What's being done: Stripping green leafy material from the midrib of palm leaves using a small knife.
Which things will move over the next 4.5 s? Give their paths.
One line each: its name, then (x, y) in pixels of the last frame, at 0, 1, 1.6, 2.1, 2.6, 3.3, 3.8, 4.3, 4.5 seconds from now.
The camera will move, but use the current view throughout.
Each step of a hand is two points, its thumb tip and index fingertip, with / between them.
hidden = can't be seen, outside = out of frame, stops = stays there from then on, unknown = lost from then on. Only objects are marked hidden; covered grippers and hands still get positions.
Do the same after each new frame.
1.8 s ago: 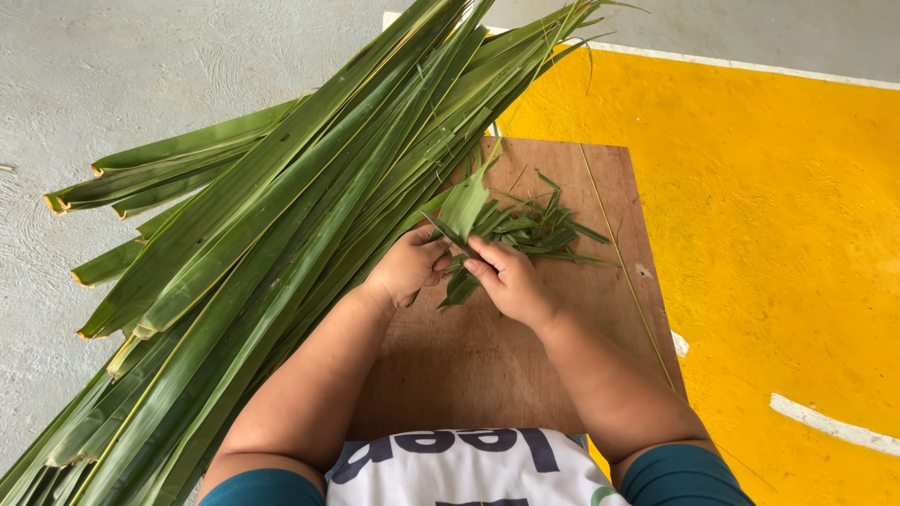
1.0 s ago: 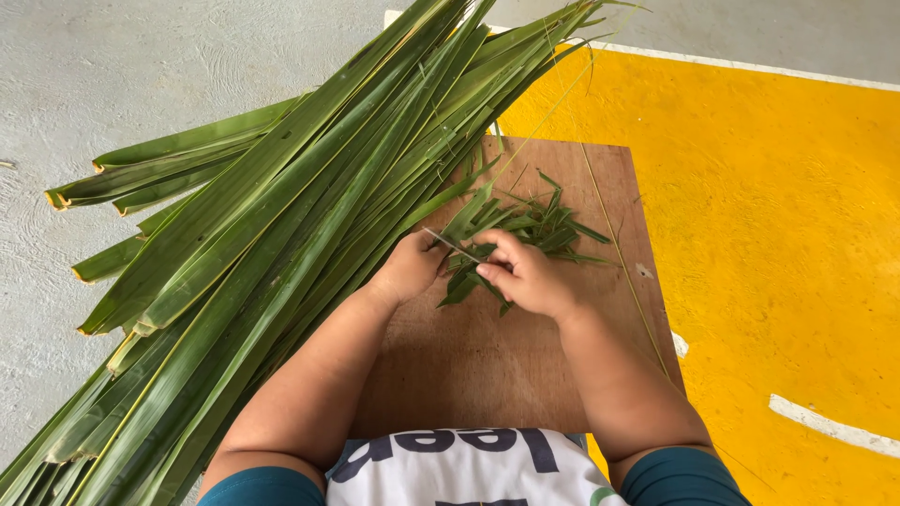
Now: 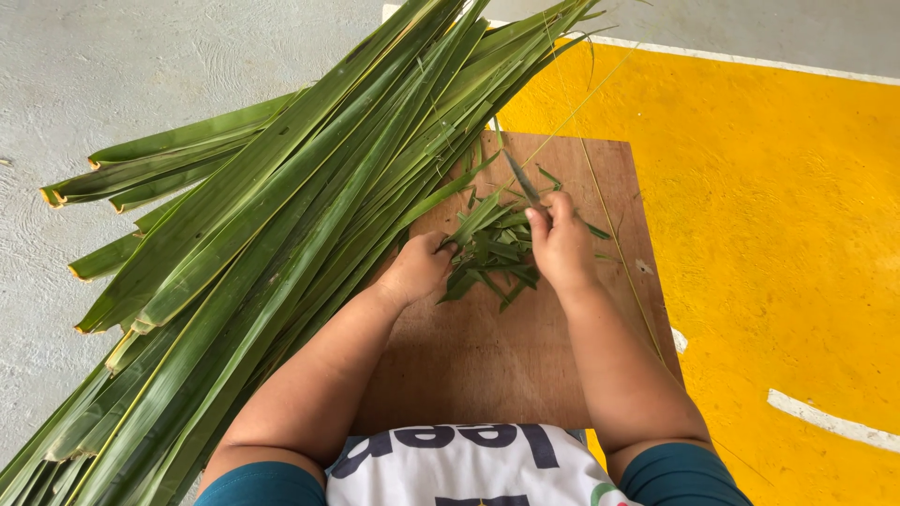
small knife with yellow handle: (537, 204) (473, 242) (545, 194) (473, 255) (475, 234) (502, 231) (480, 248) (467, 250) (472, 237)
palm leaf with thin midrib: (517, 171) (494, 162) (513, 174) (515, 173) (539, 176) (538, 168) (495, 172) stops
right hand: (530, 209)/(545, 200) (480, 257)/(474, 223) (539, 205)/(551, 176) (473, 262)/(464, 256) (477, 247)/(482, 228) (506, 225)/(487, 208) (483, 250)/(486, 216) (471, 266)/(469, 228) (475, 254)/(475, 214)

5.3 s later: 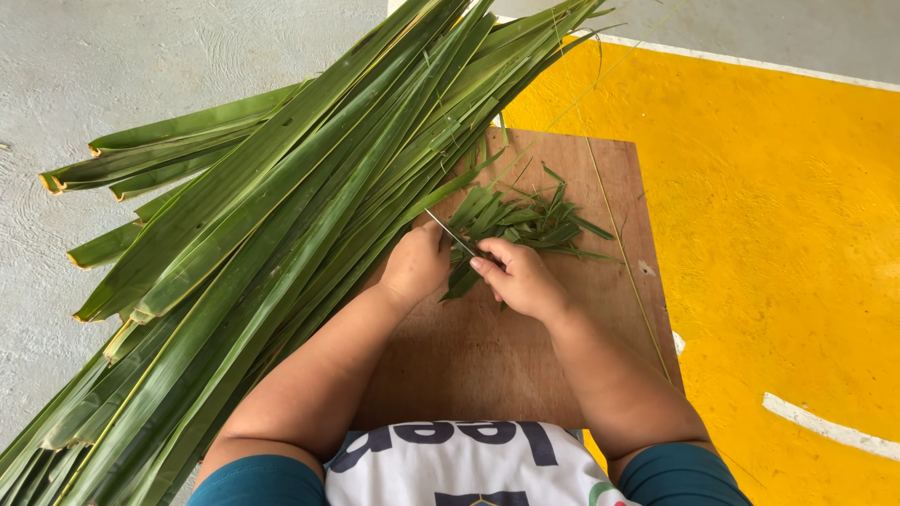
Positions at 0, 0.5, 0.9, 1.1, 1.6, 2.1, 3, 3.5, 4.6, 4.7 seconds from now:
small knife with yellow handle: (472, 253) (483, 232) (531, 208) (474, 246) (474, 239) (499, 232) (481, 231) (535, 225) (557, 215) (562, 207)
palm leaf with thin midrib: (510, 169) (534, 174) (519, 179) (518, 166) (513, 164) (519, 174) (522, 178) (488, 162) (331, 251) (337, 258)
left hand: (447, 238)/(441, 243) (459, 246)/(450, 253) (453, 234)/(446, 245) (456, 237)/(453, 243) (456, 234)/(460, 246) (450, 235)/(443, 245) (450, 253)/(445, 248) (451, 222)/(463, 224) (446, 226)/(444, 206) (439, 236)/(437, 228)
right hand: (473, 263)/(472, 253) (483, 242)/(493, 234) (524, 215)/(522, 212) (475, 251)/(469, 226) (478, 253)/(476, 222) (501, 243)/(490, 218) (484, 243)/(491, 231) (510, 223)/(512, 211) (542, 215)/(536, 207) (546, 201)/(556, 188)

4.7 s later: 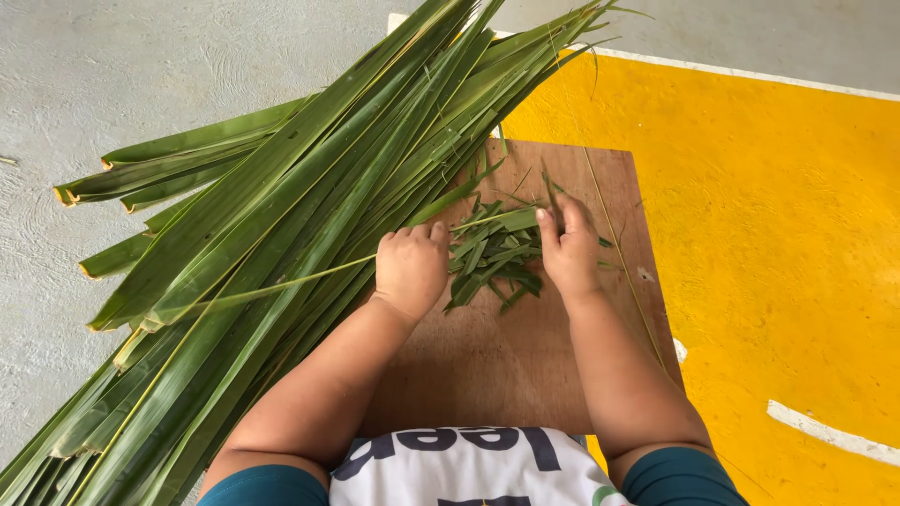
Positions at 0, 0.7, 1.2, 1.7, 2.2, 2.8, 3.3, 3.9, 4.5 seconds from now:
small knife with yellow handle: (557, 215) (520, 208) (492, 230) (534, 202) (475, 240) (519, 210) (508, 213) (483, 236) (549, 217)
palm leaf with thin midrib: (337, 267) (317, 290) (311, 305) (305, 306) (304, 309) (304, 308) (303, 315) (285, 346) (293, 334)
left hand: (437, 245)/(436, 237) (438, 247)/(431, 244) (432, 233)/(422, 241) (443, 236)/(430, 249) (437, 237)/(425, 248) (440, 237)/(428, 252) (442, 234)/(432, 252) (451, 239)/(449, 264) (452, 248)/(444, 264)
right hand: (542, 209)/(551, 196) (521, 219)/(531, 224) (491, 238)/(501, 237) (536, 206)/(544, 212) (468, 250)/(483, 247) (518, 220)/(526, 223) (507, 222)/(519, 228) (481, 246)/(495, 239) (525, 219)/(545, 205)

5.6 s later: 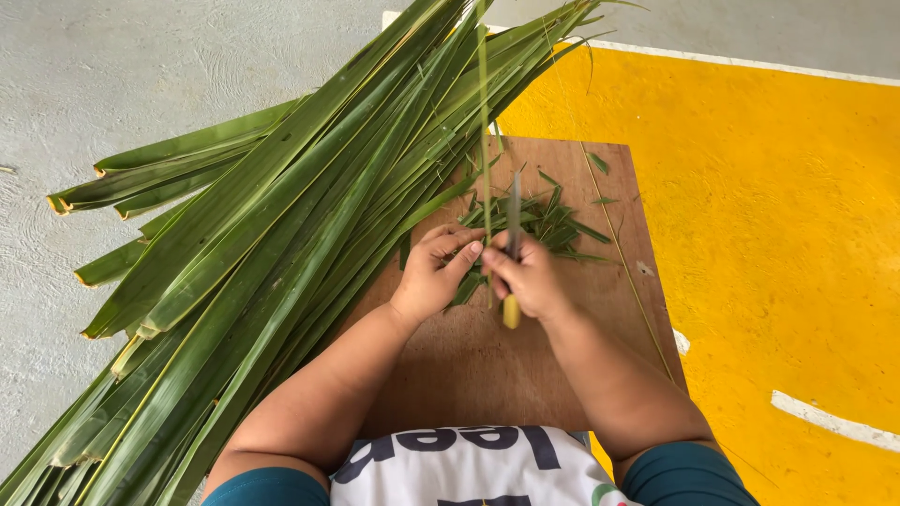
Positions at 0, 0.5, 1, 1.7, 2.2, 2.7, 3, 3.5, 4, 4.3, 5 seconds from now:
small knife with yellow handle: (513, 246) (479, 245) (472, 250) (481, 227) (479, 239) (474, 246) (484, 234) (528, 203) (475, 245) (519, 211) (488, 237)
palm leaf with thin midrib: (485, 134) (486, 127) (507, 124) (518, 133) (522, 130) (519, 127) (526, 129) (531, 136) (515, 129) (531, 135) (561, 129)
left hand: (477, 249)/(479, 234) (451, 234)/(461, 241) (452, 239)/(462, 233) (459, 237)/(468, 242) (459, 243)/(465, 243) (454, 240)/(459, 244) (455, 238)/(464, 237) (459, 241)/(471, 239) (448, 239)/(460, 235) (457, 246)/(476, 234) (470, 252)/(477, 242)
right hand: (488, 251)/(492, 258) (475, 262)/(472, 221) (472, 265)/(470, 218) (487, 248)/(485, 210) (489, 255)/(485, 213) (478, 262)/(472, 227) (485, 254)/(482, 218) (530, 215)/(538, 183) (481, 261)/(471, 226) (518, 232)/(517, 199) (486, 256)/(482, 216)

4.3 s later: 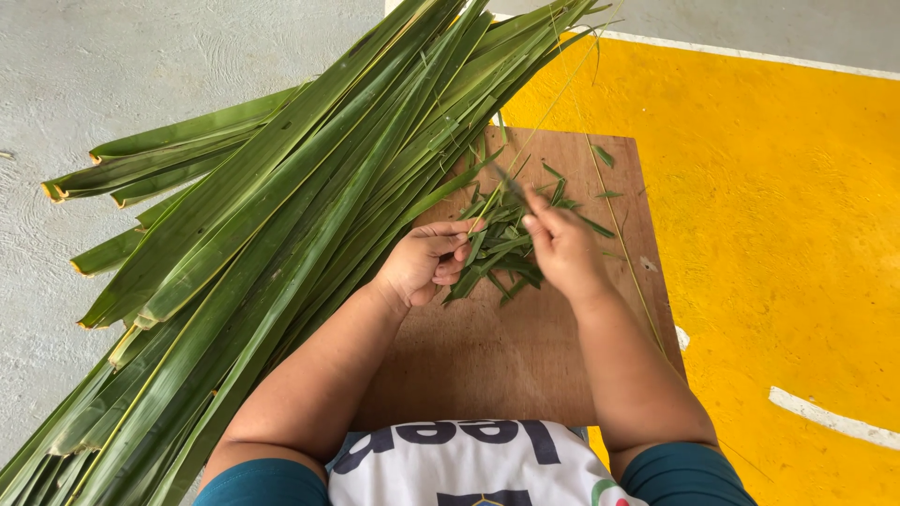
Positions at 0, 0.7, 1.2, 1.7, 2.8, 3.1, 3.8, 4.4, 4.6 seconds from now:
small knife with yellow handle: (525, 202) (492, 229) (517, 205) (525, 218) (529, 208) (536, 201) (523, 225) (503, 223) (536, 206)
palm leaf with thin midrib: (539, 124) (570, 118) (573, 128) (547, 130) (567, 143) (568, 146) (556, 146) (541, 146) (556, 152)
left hand: (461, 237)/(480, 225) (474, 244)/(481, 234) (469, 246)/(479, 246) (463, 241)/(476, 246) (464, 242)/(472, 237) (464, 245)/(474, 238) (465, 247)/(472, 245) stops
right hand: (523, 224)/(523, 190) (490, 248)/(487, 207) (511, 222)/(520, 188) (522, 229)/(523, 196) (521, 218)/(527, 189) (527, 212)/(535, 184) (521, 223)/(513, 187) (496, 233)/(497, 199) (524, 210)/(529, 179)

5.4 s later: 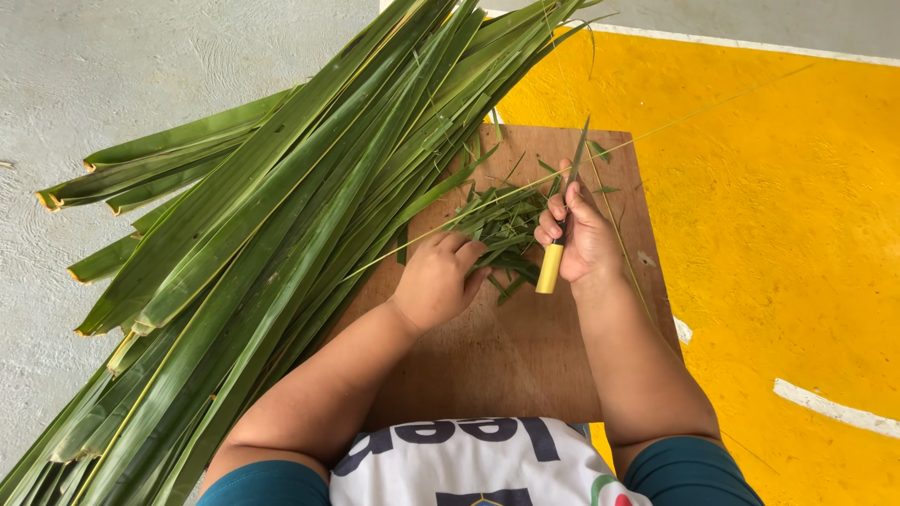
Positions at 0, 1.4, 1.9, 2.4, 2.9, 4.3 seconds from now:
small knife with yellow handle: (568, 201) (537, 210) (479, 246) (533, 213) (579, 201) (587, 196)
palm leaf with thin midrib: (553, 174) (515, 195) (490, 196) (511, 197) (524, 204) (525, 207)
left hand: (483, 270)/(481, 249) (442, 250)/(451, 247) (440, 244)/(448, 242) (442, 252)/(454, 251) (444, 256)/(456, 257) (446, 258)/(452, 269)
right hand: (577, 186)/(564, 165) (531, 202)/(531, 178) (469, 248)/(468, 218) (527, 203)/(525, 178) (574, 182)/(574, 163) (583, 182)/(584, 159)

